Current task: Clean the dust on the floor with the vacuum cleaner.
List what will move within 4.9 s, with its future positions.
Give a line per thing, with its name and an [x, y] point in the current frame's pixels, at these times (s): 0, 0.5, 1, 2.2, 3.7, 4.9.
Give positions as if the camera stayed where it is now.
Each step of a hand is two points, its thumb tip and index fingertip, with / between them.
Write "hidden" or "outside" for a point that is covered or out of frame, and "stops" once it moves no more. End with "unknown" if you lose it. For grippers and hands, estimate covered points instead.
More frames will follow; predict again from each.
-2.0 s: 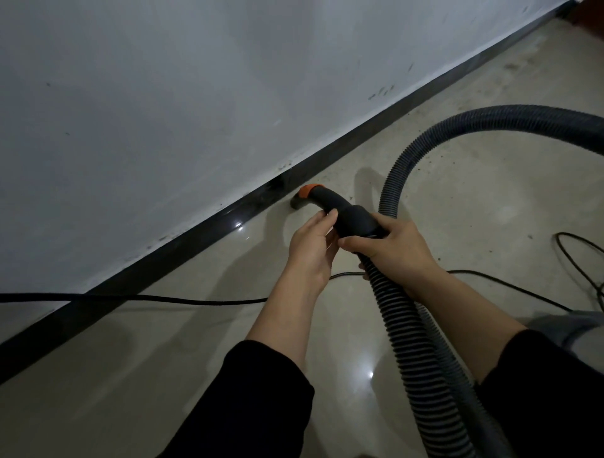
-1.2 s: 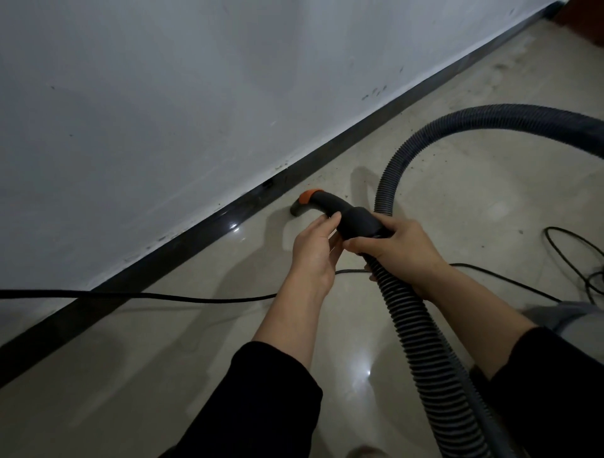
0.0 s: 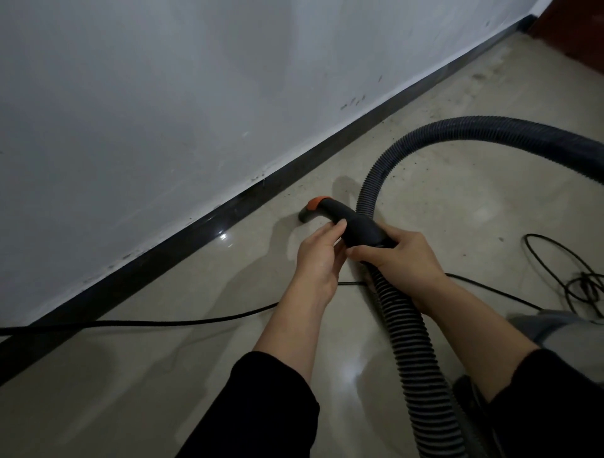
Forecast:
black vacuum hose with orange-collared nozzle: [361, 230] [379, 252] [365, 251] [399, 274] [391, 221] [358, 200]
left hand: [344, 224]/[347, 220] [362, 244]/[365, 237] [347, 242]/[348, 236] [381, 264]/[384, 259] [377, 216]/[380, 218] [349, 187]/[347, 192]
right hand: [346, 253]/[353, 238] [365, 275]/[372, 256] [349, 275]/[357, 255] [381, 297]/[391, 273] [380, 235]/[389, 224] [346, 218]/[352, 203]

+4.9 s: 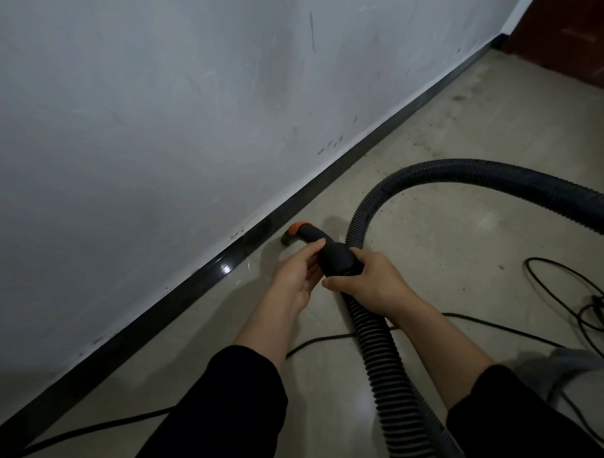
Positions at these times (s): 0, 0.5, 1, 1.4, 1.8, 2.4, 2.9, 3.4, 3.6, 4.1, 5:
black vacuum hose with orange-collared nozzle: [336, 258] [322, 254] [333, 263] [370, 278] [402, 304] [415, 272] hidden hidden hidden hidden hidden
grey vacuum canister with orange caps: [576, 387] [576, 387] [576, 387] [576, 387] [576, 387] [576, 387] [576, 387] outside outside outside hidden
left hand: [326, 244]/[326, 247] [313, 239]/[312, 243] [322, 249]/[322, 252] [360, 263]/[360, 267] [390, 285]/[386, 288] [393, 242]/[397, 250] unknown
right hand: [322, 282]/[329, 262] [313, 279]/[319, 264] [327, 288]/[327, 265] [369, 307]/[365, 279] [400, 338]/[398, 307] [445, 336]/[436, 345] unknown

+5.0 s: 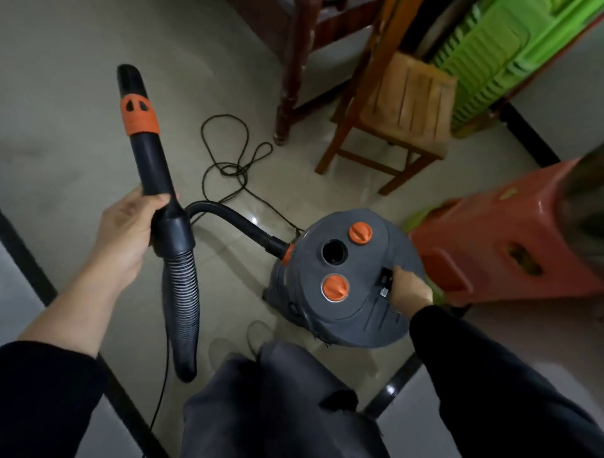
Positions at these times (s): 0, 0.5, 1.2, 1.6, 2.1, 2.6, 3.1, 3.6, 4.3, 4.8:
black vacuum hose with orange-collared nozzle: [172, 229] [121, 174] [96, 185] [158, 246] [169, 247] [167, 243] [164, 247] [162, 262] [142, 286] [146, 269]
grey vacuum canister with orange caps: [347, 279] [373, 275] stops
left hand: [165, 198]/[173, 190] [100, 140]/[107, 131] [60, 181]/[78, 177] [145, 241]/[157, 241] [162, 242]/[172, 244] [158, 237]/[168, 239] [154, 245]/[165, 248] [154, 262]/[159, 262] [133, 288]/[143, 288] [135, 271]/[144, 270]
right hand: [394, 287]/[396, 278] [180, 218]/[195, 190] [131, 195]/[119, 182] [164, 260]/[167, 245] [159, 253]/[163, 244] [158, 249]/[164, 236] [157, 255]/[158, 243] [157, 270]/[156, 257] [138, 291]/[135, 281] [142, 276]/[137, 264]

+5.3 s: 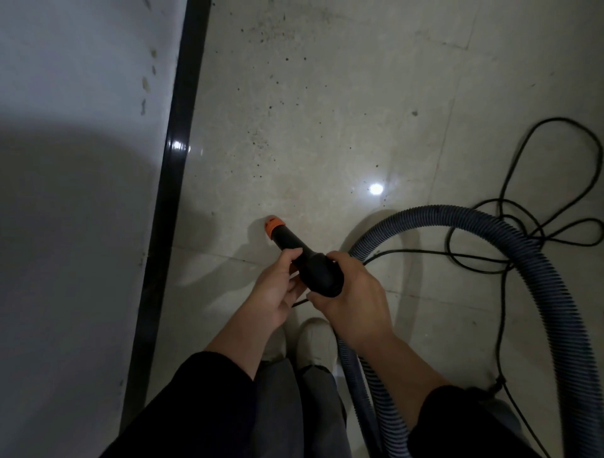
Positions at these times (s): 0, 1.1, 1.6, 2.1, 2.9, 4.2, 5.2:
black vacuum hose with orange-collared nozzle: [320, 273] [363, 250] [406, 259] [392, 252] [335, 244] [248, 275] [230, 236]
left hand: [302, 249]/[305, 252] [348, 222]/[352, 228] [396, 227]/[395, 235] [379, 222]/[378, 230] [316, 219]/[315, 226] [227, 261]/[237, 264] [210, 220]/[220, 226]
right hand: [310, 289]/[321, 257] [348, 264]/[369, 236] [390, 270]/[412, 246] [377, 263]/[396, 239] [320, 261]/[336, 228] [238, 296]/[242, 261] [220, 254]/[224, 220]

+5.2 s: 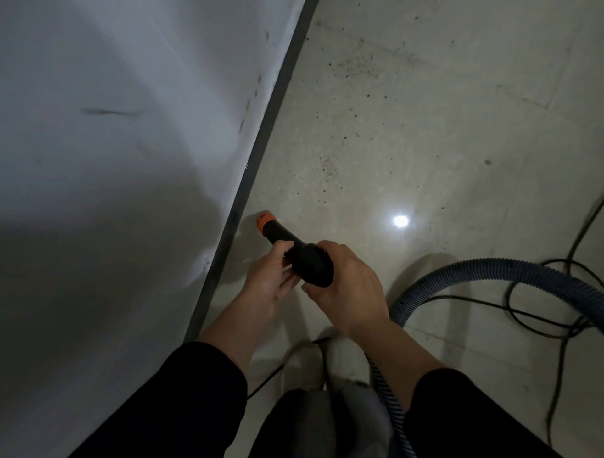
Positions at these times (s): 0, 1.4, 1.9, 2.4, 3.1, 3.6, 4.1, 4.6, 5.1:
black vacuum hose with orange-collared nozzle: [311, 263] [352, 265] [363, 231] [344, 210] [378, 232] [405, 238] [407, 229] [395, 217] [374, 200]
left hand: [292, 243]/[294, 249] [333, 244]/[334, 249] [344, 211]/[343, 219] [326, 190]/[325, 200] [361, 210]/[357, 218] [387, 214]/[384, 220] [390, 203]/[388, 209] [377, 194]/[379, 199] [357, 178]/[358, 185]
right hand: [305, 280]/[313, 246] [350, 281]/[354, 245] [360, 245]/[367, 213] [339, 224]/[347, 190] [373, 243]/[384, 214] [403, 251]/[413, 220] [400, 242]/[416, 208] [392, 230]/[404, 196] [371, 213]/[381, 179]

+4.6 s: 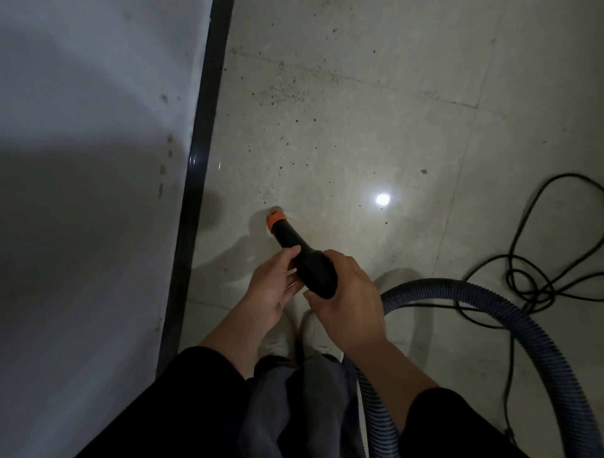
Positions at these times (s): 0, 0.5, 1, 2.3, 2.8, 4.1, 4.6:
black vacuum hose with orange-collared nozzle: [315, 272] [293, 258] [294, 250] [369, 283] [377, 265] [358, 263] [399, 278]
left hand: [299, 248]/[302, 251] [277, 235]/[281, 238] [280, 226]/[284, 229] [357, 254]/[355, 258] [365, 235]/[361, 239] [344, 235]/[343, 238] [387, 247]/[382, 252]
right hand: [310, 290]/[318, 254] [288, 276]/[294, 240] [288, 268]/[296, 233] [359, 301]/[377, 270] [364, 279]/[387, 249] [347, 280]/[367, 247] [385, 293]/[410, 264]

